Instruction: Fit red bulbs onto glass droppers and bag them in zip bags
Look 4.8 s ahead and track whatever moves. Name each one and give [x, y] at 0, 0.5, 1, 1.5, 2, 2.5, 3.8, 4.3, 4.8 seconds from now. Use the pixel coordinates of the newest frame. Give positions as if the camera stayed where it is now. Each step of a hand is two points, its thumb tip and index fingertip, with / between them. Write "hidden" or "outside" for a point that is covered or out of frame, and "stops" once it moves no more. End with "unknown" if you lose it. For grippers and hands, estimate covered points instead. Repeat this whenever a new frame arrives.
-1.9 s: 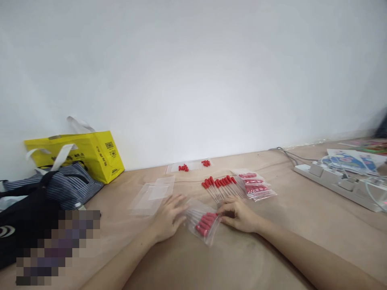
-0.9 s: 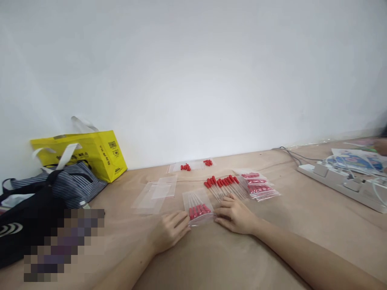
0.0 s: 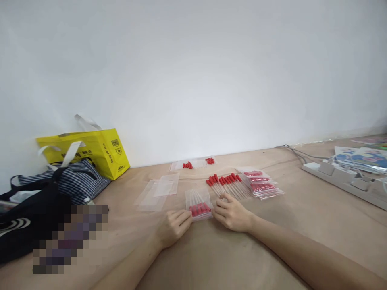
zip bag of red-bulb droppers: [198, 205] [198, 204] [197, 203] [198, 206] [190, 197] [181, 195] stops
clear zip bag: [156, 196] [156, 196] [156, 196] [156, 196] [156, 196] [156, 194] [207, 228] [204, 230] [207, 225]
left hand: [191, 220]/[194, 220] [193, 218]/[198, 218] [201, 218]/[205, 221] [187, 221]/[191, 221] [193, 214]/[202, 205] [167, 188]/[161, 187] [205, 245]/[208, 215] [200, 245]/[201, 212] [204, 242]/[207, 216]
right hand: [213, 213]/[218, 217] [213, 212]/[216, 217] [208, 219]/[212, 223] [213, 215]/[216, 221] [211, 213]/[208, 211] [224, 190]/[228, 191] [222, 236]/[215, 231] [225, 262]/[210, 248] [220, 181]/[219, 181]

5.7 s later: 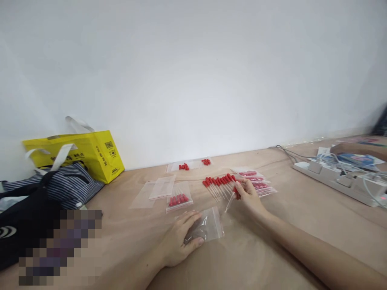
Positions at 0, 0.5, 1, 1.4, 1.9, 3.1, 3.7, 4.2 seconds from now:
glass dropper with red bulb: [232, 198] [203, 223] [201, 228] stops
glass dropper with red bulb: hidden hidden hidden [213, 189] hidden [209, 219] [203, 225] [203, 225]
left hand: [200, 241]/[202, 216] [200, 240]/[197, 207] [193, 243]/[198, 223] [197, 241]/[203, 222] [197, 242]/[202, 223] [194, 244]/[201, 220] stops
right hand: [235, 182]/[236, 181] [213, 217]/[217, 215] [214, 220]/[215, 227] [213, 187]/[213, 187] unknown

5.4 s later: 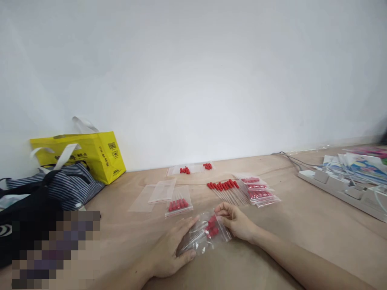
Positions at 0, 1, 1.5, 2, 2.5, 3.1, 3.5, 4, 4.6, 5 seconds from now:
glass dropper with red bulb: [215, 192] [209, 187] [237, 196] [215, 216] [206, 224] [204, 225] [203, 226] [202, 222] [202, 225] [202, 225]
left hand: [190, 255]/[196, 219] [190, 255]/[196, 220] [191, 255]/[196, 220] [191, 253]/[196, 220] [191, 253]/[197, 220] [191, 252]/[197, 219] [192, 253]/[197, 219] [193, 248]/[197, 219] stops
right hand: [215, 218]/[218, 213] [212, 190]/[210, 188] [233, 190]/[238, 182] [221, 206]/[224, 206] [211, 216]/[214, 217] [214, 218]/[215, 220] [212, 222]/[214, 219] [212, 218]/[210, 209] [214, 211]/[214, 216] [214, 191]/[210, 187]

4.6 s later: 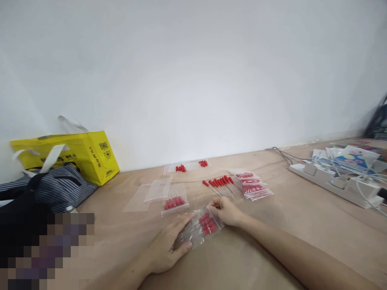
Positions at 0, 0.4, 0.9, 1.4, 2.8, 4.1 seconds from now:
clear zip bag: [200, 227] [202, 227] [202, 227] [201, 227] [200, 227] [206, 208]
glass dropper with red bulb: [210, 188] [206, 184] [216, 178] [227, 197] [200, 219] hidden
right hand: [210, 207]/[210, 213] [209, 188]/[206, 185] [216, 180]/[213, 182] [227, 190]/[234, 188] [211, 206]/[213, 208] [223, 222]/[218, 218]

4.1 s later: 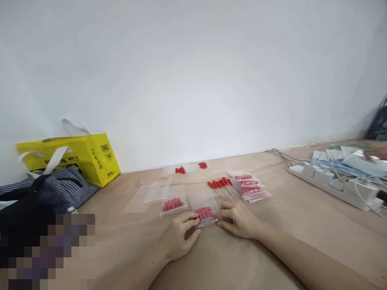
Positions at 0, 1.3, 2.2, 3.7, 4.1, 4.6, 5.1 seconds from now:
clear zip bag: [204, 209] [202, 206] [203, 206] [186, 195] stops
clear zip bag with red strip: [157, 191] [157, 191] [157, 191] [157, 189] [178, 231] [192, 241] [180, 248]
left hand: [198, 230]/[203, 224] [197, 220]/[202, 222] [200, 217]/[196, 223] [156, 187]/[153, 187] [172, 214]/[170, 215] [178, 253]/[188, 238] [176, 254]/[191, 233]
right hand: [221, 223]/[216, 220] [215, 217]/[217, 220] [216, 215]/[217, 220] [219, 215]/[217, 217] stops

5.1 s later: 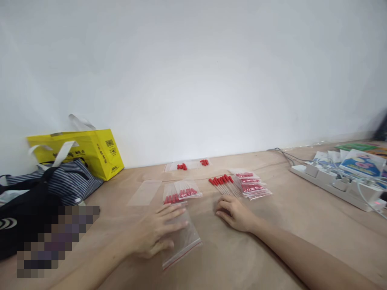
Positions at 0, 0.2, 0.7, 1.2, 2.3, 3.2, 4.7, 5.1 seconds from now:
clear zip bag with red strip: [180, 238] [189, 230] [191, 230] [191, 231] [195, 224] [196, 223] [202, 223] [203, 224]
glass dropper with red bulb: hidden hidden hidden hidden [214, 187] [225, 196] [199, 227] [199, 227]
left hand: [176, 245]/[190, 226] [187, 238]/[190, 220] [200, 247]/[203, 215] [203, 245]/[202, 216] [195, 238]/[199, 214] [193, 234]/[199, 216] [191, 242]/[197, 223] [192, 242]/[198, 223]
right hand: [219, 213]/[217, 214] [218, 214]/[216, 215] [216, 232]/[209, 226] [215, 235]/[206, 231] [214, 205]/[212, 206] [230, 178]/[230, 184] [215, 182]/[213, 183] [215, 179]/[213, 178]

